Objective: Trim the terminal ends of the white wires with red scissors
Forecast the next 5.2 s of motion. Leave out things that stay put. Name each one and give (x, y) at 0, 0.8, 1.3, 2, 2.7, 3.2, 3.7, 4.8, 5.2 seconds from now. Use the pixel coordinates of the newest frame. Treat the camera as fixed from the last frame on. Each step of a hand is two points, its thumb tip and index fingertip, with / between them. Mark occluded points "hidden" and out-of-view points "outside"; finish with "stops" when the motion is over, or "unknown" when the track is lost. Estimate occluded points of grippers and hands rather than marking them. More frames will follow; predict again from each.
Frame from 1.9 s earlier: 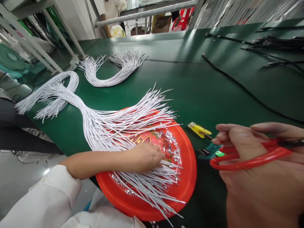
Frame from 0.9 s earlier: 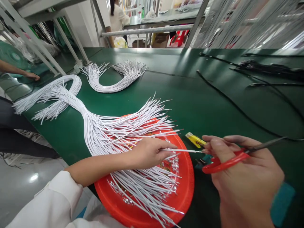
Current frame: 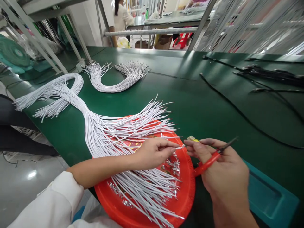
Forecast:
red-handled scissors: (214, 157) (196, 155) (195, 157) (195, 155) (189, 154) (189, 155) (188, 155) (188, 155) (174, 161)
white wire: (179, 148) (173, 147) (171, 148) (171, 147) (169, 146) (169, 146) (169, 145) stops
left hand: (174, 150)/(180, 148) (173, 149)/(174, 152) (171, 150)/(173, 151) (171, 150)/(173, 151) (168, 147)/(169, 148) (168, 147)/(169, 148) (168, 147)/(169, 147) (171, 146)/(169, 146) (172, 145)/(169, 144)
right hand: (191, 142)/(198, 141) (178, 143)/(185, 145) (177, 145)/(184, 145) (177, 143)/(184, 144) (174, 144)/(181, 146) (174, 144)/(182, 147) (174, 144)/(182, 147) (176, 145)/(181, 146) (162, 151)/(167, 152)

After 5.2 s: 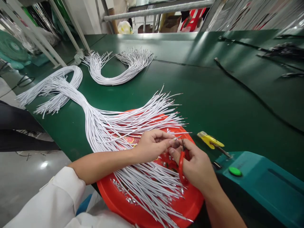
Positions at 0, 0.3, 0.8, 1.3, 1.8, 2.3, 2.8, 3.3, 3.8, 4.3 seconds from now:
red-handled scissors: (182, 160) (180, 159) (178, 159) (178, 158) (201, 155) (197, 155) (192, 158) (205, 152) (196, 158) (217, 151)
white wire: (174, 139) (175, 141) (174, 143) (174, 143) (176, 140) (174, 142) (177, 148) (176, 143) (175, 146) (172, 111)
left hand: (180, 142)/(176, 141) (177, 144)/(178, 143) (174, 145)/(176, 145) (177, 146)/(175, 146) (176, 142)/(176, 143) (175, 143)/(175, 145) (179, 147)/(175, 152) (175, 145)/(176, 145) (176, 147)/(176, 148) (170, 113)/(175, 109)
right hand: (168, 149)/(174, 149) (167, 150)/(175, 154) (167, 151)/(170, 152) (168, 149)/(173, 150) (180, 141)/(190, 139) (180, 143)/(189, 142) (179, 144)/(184, 141) (186, 138)/(191, 136) (181, 147)/(179, 144) (199, 136)/(210, 137)

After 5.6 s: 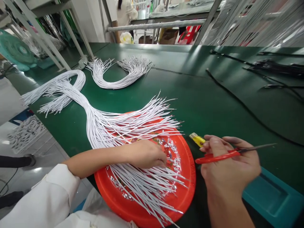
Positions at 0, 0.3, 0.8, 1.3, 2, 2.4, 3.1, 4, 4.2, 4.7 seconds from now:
red-handled scissors: (233, 153) (232, 153) (219, 152) (190, 155) (202, 152) (196, 154) (191, 152) (175, 156) (172, 156) (170, 156)
white wire: (167, 166) (172, 139) (174, 152) (170, 144) (171, 140) (173, 144) (170, 142) (169, 139) (168, 138) (169, 141)
left hand: (163, 163)/(164, 164) (165, 141)/(166, 141) (172, 150)/(172, 155) (169, 145)/(171, 144) (166, 140)/(171, 141) (172, 146)/(173, 147) (169, 144)/(169, 145) (167, 139)/(169, 139) (167, 139)/(169, 139) (167, 142)/(170, 142)
right hand: (209, 136)/(225, 139) (207, 135)/(222, 138) (198, 135)/(207, 137) (174, 145)/(179, 143) (184, 139)/(192, 139) (176, 143)/(184, 141) (174, 141)/(183, 143) (164, 146)/(168, 146) (161, 147)/(164, 147) (164, 149)/(164, 150)

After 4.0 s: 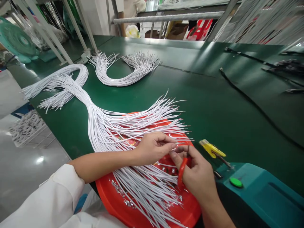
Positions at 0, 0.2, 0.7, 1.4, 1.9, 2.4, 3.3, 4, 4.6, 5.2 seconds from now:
red-handled scissors: (184, 164) (179, 164) (177, 163) (179, 163) (197, 161) (196, 156) (201, 167) (194, 169) (202, 168) (194, 161)
white wire: (178, 145) (177, 144) (178, 147) (178, 147) (175, 143) (172, 150) (180, 155) (179, 155) (181, 154) (181, 151)
left hand: (175, 145)/(177, 145) (175, 145)/(178, 145) (175, 148)/(178, 148) (176, 148)/(178, 149) (173, 144)/(175, 144) (168, 151)/(171, 153) (173, 153)/(178, 156) (171, 154)/(178, 158) (169, 152)/(179, 156) (173, 155)/(179, 159)
right hand: (171, 152)/(175, 152) (168, 153)/(170, 153) (171, 155)/(171, 156) (167, 155)/(167, 154) (182, 148)/(187, 145) (180, 159)/(173, 149) (179, 156)/(185, 152) (178, 158)/(183, 156) (180, 158)/(183, 155) (175, 152)/(183, 149)

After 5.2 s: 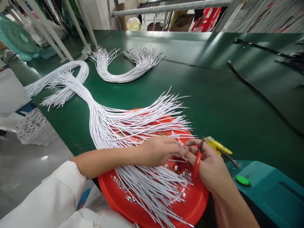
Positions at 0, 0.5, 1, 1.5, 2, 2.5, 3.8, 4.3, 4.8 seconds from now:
red-handled scissors: (198, 158) (215, 162) (204, 158) (205, 156) (204, 158) (224, 158) (234, 163) (204, 160) (208, 162)
white wire: (184, 149) (180, 142) (181, 143) (177, 136) (180, 142) (175, 128) hidden hidden hidden
white wire: hidden hidden hidden (171, 161) (171, 161) (171, 161) (191, 148) (183, 146) (184, 146)
left hand: (176, 152)/(182, 157) (177, 143)/(180, 143) (178, 145)/(181, 144) (172, 137)/(175, 137) (176, 142)/(179, 142) (168, 132)/(175, 128) (188, 152)/(191, 149) (179, 148)/(183, 151) (180, 146)/(185, 148)
right hand: (179, 149)/(187, 146) (189, 148)/(200, 143) (183, 144)/(196, 145) (188, 141)/(200, 144) (186, 143)/(194, 142) (204, 142)/(217, 145) (207, 144)/(219, 146) (190, 149)/(194, 146) (192, 145)/(202, 149)

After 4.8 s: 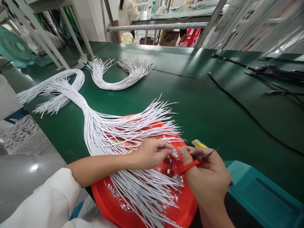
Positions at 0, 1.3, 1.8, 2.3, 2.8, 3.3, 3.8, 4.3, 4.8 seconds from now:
red-handled scissors: (195, 163) (173, 162) (184, 162) (191, 158) (182, 164) (193, 161) (194, 160) (194, 159) (189, 162)
white wire: (174, 149) (172, 148) (169, 143) (168, 149) (171, 154) (177, 154) (172, 148) (170, 139) (173, 148)
left hand: (170, 150)/(176, 152) (171, 149)/(173, 150) (168, 145)/(171, 145) (165, 150)/(170, 152) (163, 157)/(170, 159) (170, 153)/(175, 155) (166, 149)/(165, 150) (167, 141)/(168, 140) (171, 149)/(174, 152)
right hand: (180, 148)/(189, 151) (166, 154)/(170, 159) (173, 149)/(176, 149) (179, 157)/(169, 151) (171, 158)/(176, 159) (174, 154)/(179, 151) (176, 149)/(188, 148) (178, 145)/(185, 145) (179, 147)/(189, 149)

